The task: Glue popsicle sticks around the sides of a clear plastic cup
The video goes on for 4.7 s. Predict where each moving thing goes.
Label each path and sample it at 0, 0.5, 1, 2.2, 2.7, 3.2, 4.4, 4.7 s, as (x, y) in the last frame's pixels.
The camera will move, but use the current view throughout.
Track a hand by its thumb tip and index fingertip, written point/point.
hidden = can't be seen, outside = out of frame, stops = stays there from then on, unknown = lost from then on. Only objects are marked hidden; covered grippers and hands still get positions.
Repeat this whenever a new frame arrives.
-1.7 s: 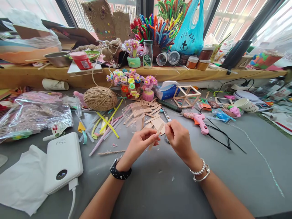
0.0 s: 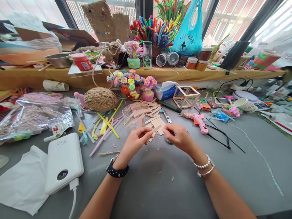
wooden popsicle stick: (154, 130) (155, 129) (156, 132) (166, 125) (169, 122) (168, 127) (154, 126) (150, 125)
clear plastic cup with sticks glued on: (136, 122) (136, 122) (136, 122) (133, 120) (141, 119) (150, 126) (147, 122) (146, 122)
left hand: (155, 133)/(155, 135) (154, 131)/(156, 131) (156, 133)/(155, 130) (145, 127)/(120, 112) (144, 123)/(135, 116) (153, 127)/(148, 121) (150, 126)/(147, 121) (149, 126)/(144, 120)
right hand: (164, 131)/(167, 137) (177, 117)/(173, 116) (164, 123)/(166, 131) (165, 123)/(166, 127) (169, 120)/(169, 123) (166, 123)/(165, 123) (158, 131)/(160, 126) (161, 130)/(159, 129)

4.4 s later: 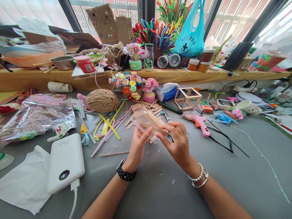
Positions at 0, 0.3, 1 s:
right hand: (159, 133)/(161, 128) (162, 132)/(161, 131) (161, 132)/(159, 134)

